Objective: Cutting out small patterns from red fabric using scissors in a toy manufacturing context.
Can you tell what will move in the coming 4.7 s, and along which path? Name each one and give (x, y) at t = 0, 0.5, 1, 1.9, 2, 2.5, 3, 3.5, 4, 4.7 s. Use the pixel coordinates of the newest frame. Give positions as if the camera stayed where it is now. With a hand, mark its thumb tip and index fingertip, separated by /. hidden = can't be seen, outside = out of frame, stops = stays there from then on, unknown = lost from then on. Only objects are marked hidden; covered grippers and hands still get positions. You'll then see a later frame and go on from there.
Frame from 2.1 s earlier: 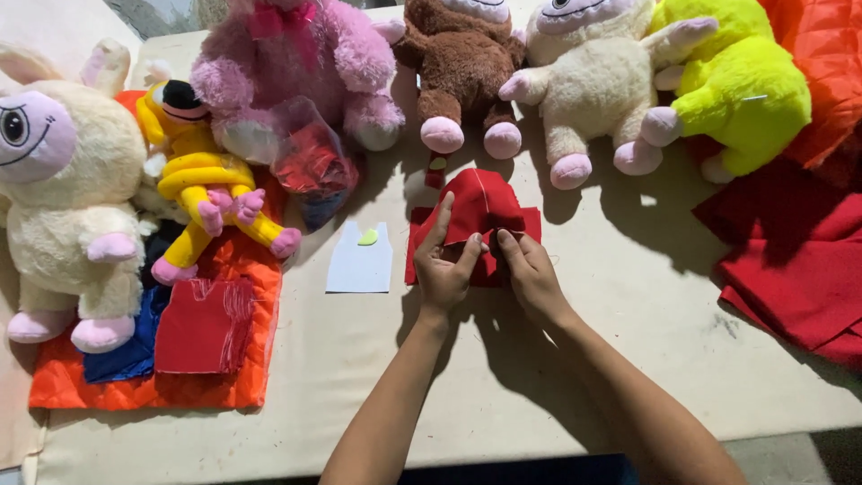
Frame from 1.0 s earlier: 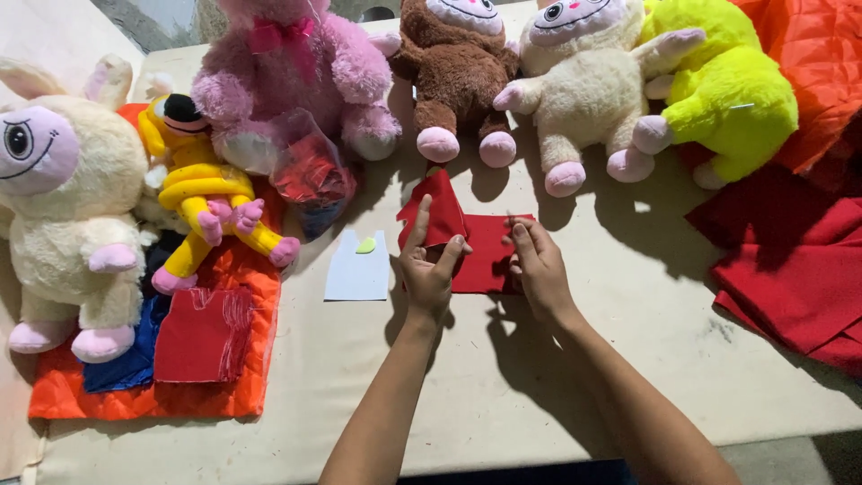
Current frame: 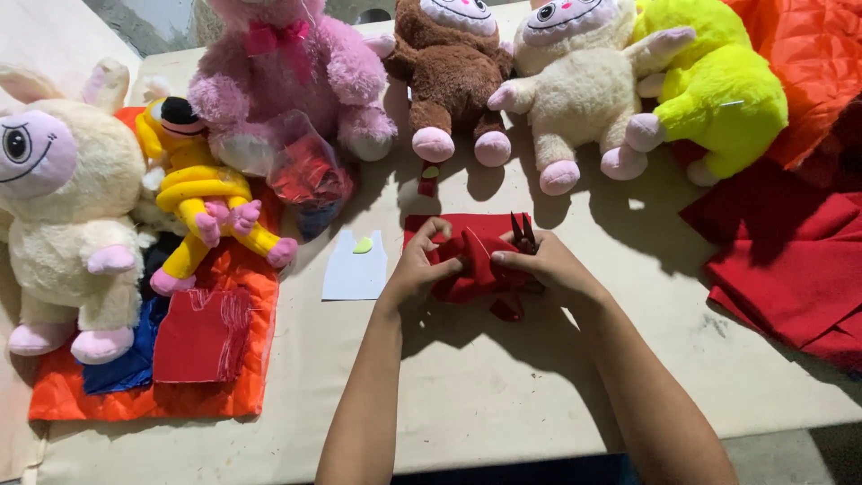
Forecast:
small chalk-marked red fabric piece: (475, 265) (477, 284) (478, 259) (461, 256) (458, 253) (463, 258) (465, 259) (467, 259) (471, 264) (475, 268)
black thread snips: (524, 240) (525, 239) (530, 223) (495, 247) (501, 245) (492, 245) (487, 244) stops
left hand: (468, 266)/(454, 237) (463, 267)/(482, 248) (460, 257)/(470, 231) (472, 262)/(465, 215) (468, 259)/(459, 211) (476, 266)/(468, 217) (478, 265)/(472, 216) (482, 268)/(476, 219) (487, 272)/(477, 214) (490, 277)/(475, 209)
right hand: (488, 257)/(493, 253) (488, 259)/(490, 257) (515, 240)/(513, 214) (504, 240)/(507, 270) (508, 237)/(511, 265) (493, 236)/(497, 268) (494, 238)/(496, 264) (492, 238)/(495, 264) (491, 240)/(490, 263) (488, 231)/(492, 265)

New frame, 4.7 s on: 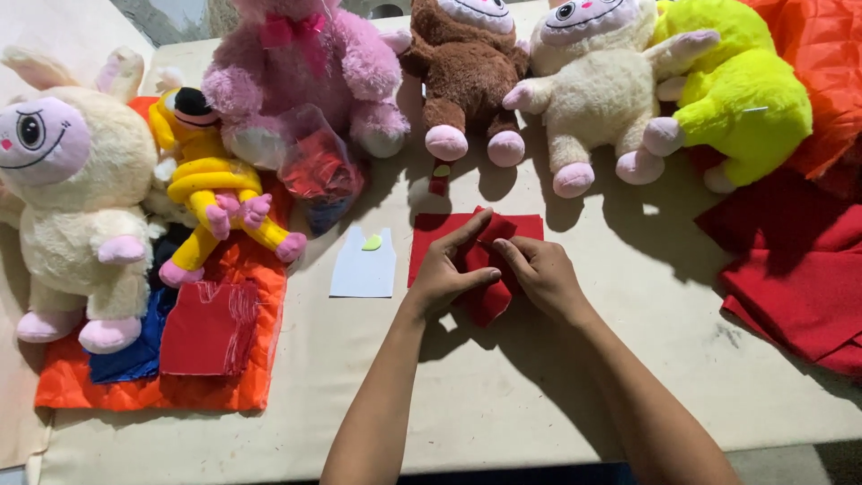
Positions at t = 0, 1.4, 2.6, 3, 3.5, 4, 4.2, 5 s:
small chalk-marked red fabric piece: (486, 269) (492, 275) (494, 277) (495, 277) (490, 278) (501, 254) (504, 253) (486, 259)
black thread snips: (494, 245) (490, 248) (487, 251) (487, 252) (520, 233) (591, 206) (587, 205) (524, 228)
left hand: (502, 279)/(488, 210) (497, 281)/(481, 198) (496, 293)/(484, 207) (493, 287)/(503, 233) (499, 272)/(491, 213) (485, 242)/(474, 205) (486, 247)/(488, 212) (477, 245)/(481, 212)
right hand: (500, 233)/(503, 267) (497, 242)/(500, 271) (494, 250)/(502, 274) (497, 248)/(497, 275) (496, 246)/(499, 231) (563, 206)/(563, 202) (552, 215)/(563, 202) (532, 216)/(517, 239)

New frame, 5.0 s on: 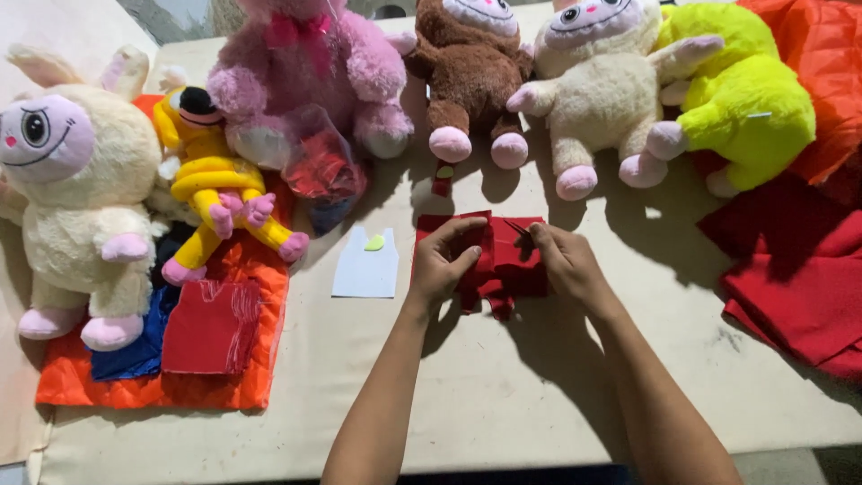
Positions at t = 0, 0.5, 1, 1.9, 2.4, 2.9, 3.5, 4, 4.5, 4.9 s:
black thread snips: (525, 232) (515, 252) (511, 251) (507, 253) (511, 252) (498, 254) (521, 244) (519, 239) (537, 231) (522, 240)
left hand: (479, 249)/(483, 216) (493, 275)/(505, 235) (492, 279)/(507, 238) (500, 283)/(509, 236) (500, 288)/(508, 234) (502, 289)/(507, 232) (467, 238)/(473, 219) (310, 126)/(306, 112) (507, 272)/(504, 219) (486, 251)/(491, 231)
right hand: (534, 220)/(518, 243) (524, 251)/(516, 266) (518, 249)/(512, 266) (510, 250)/(507, 266) (518, 253)/(513, 266) (508, 255)/(508, 269) (503, 261)/(499, 260) (496, 259)/(497, 255) (506, 242)/(506, 238) (533, 233)/(526, 255)

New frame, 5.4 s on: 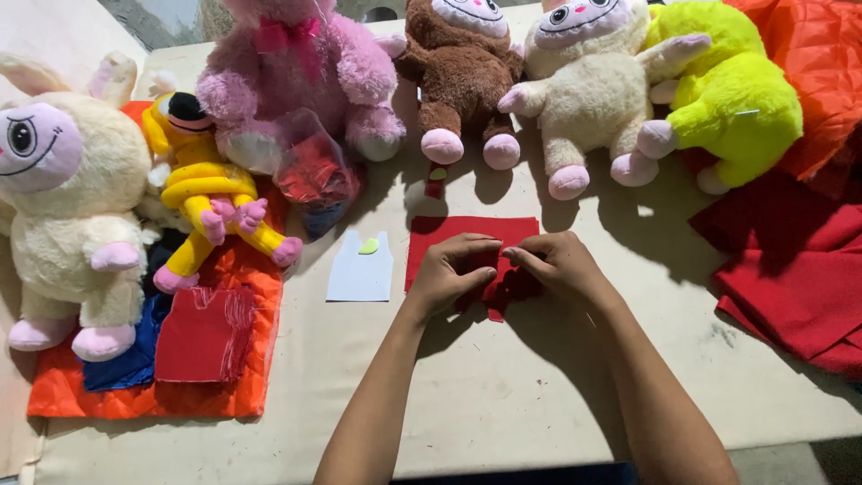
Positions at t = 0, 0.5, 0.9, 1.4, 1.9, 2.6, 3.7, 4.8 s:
left hand: (497, 275)/(500, 243) (500, 278)/(501, 241) (499, 282)/(501, 243) (501, 286)/(501, 242) (502, 291)/(501, 237) (501, 287)/(496, 221) (437, 216)/(443, 208) (481, 259)/(482, 234)
right hand: (514, 252)/(509, 263) (507, 251)/(504, 262) (499, 253)/(496, 263) (504, 254)/(501, 268) (501, 255)/(503, 272) (512, 243)/(505, 261) (496, 264)/(503, 267) (510, 249)/(504, 253)

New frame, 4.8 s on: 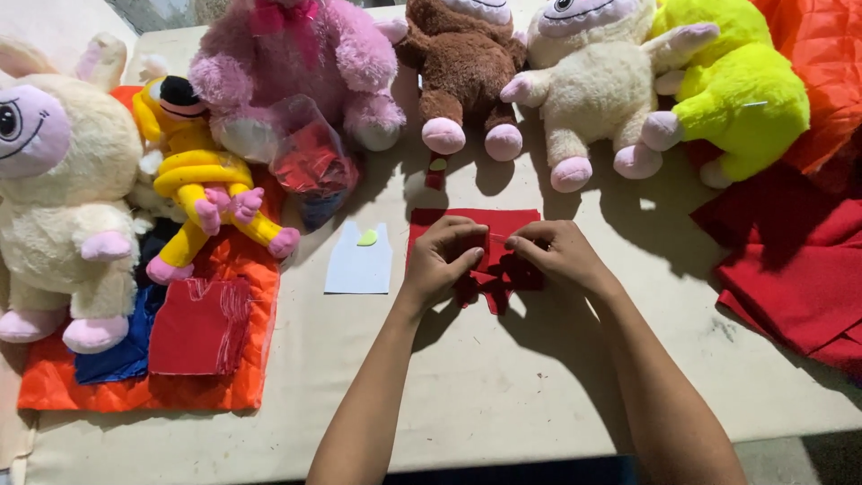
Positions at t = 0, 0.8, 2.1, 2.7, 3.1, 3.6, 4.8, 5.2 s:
left hand: (483, 252)/(485, 227) (491, 272)/(493, 234) (495, 275)/(494, 227) (496, 274)/(493, 225) (468, 235)/(466, 215) (300, 122)/(313, 118) (472, 244)/(479, 227) (487, 263)/(495, 233)
right hand: (512, 243)/(506, 246) (505, 251)/(502, 257) (507, 250)/(501, 259) (502, 249)/(496, 259) (511, 248)/(506, 264) (507, 249)/(504, 265) (515, 242)/(510, 243) (506, 251)/(501, 253)

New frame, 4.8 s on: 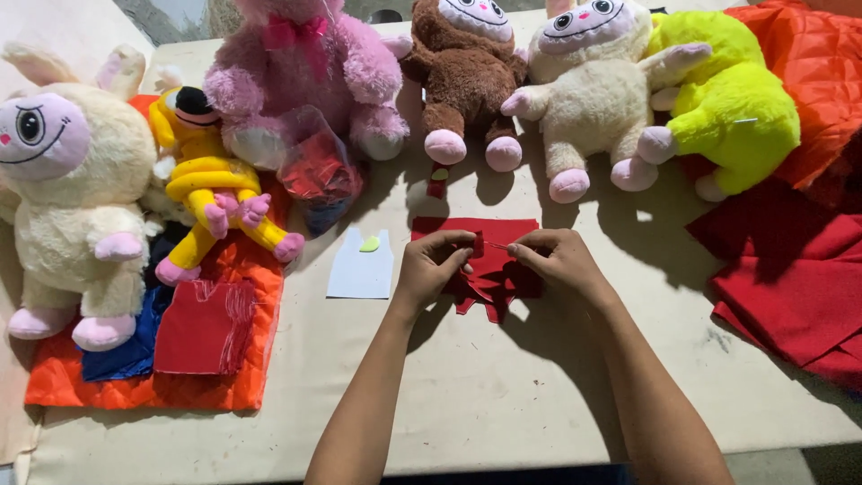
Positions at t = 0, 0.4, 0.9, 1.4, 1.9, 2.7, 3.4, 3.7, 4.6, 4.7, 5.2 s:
black thread snips: (505, 247) (499, 257) (495, 259) (490, 260) (488, 259) (491, 256) (496, 248) (511, 231) (508, 232) (509, 233) (500, 240)
left hand: (471, 251)/(478, 235) (485, 270)/(493, 241) (483, 274)/(491, 244) (487, 277)/(495, 247) (486, 277)/(491, 246) (483, 271)/(487, 229) (296, 118)/(293, 113) (415, 196)/(411, 192) (445, 222)/(454, 220) (460, 230)/(453, 217) (452, 226)/(448, 206)
right hand: (513, 250)/(508, 251) (504, 259)/(499, 260) (501, 261)/(498, 264) (494, 262)/(491, 267) (496, 259)/(495, 267) (499, 255)/(495, 260) (503, 248)/(496, 251) (521, 231)/(510, 246) (517, 231)/(507, 244) (517, 231)/(507, 244) (511, 238)/(500, 238)

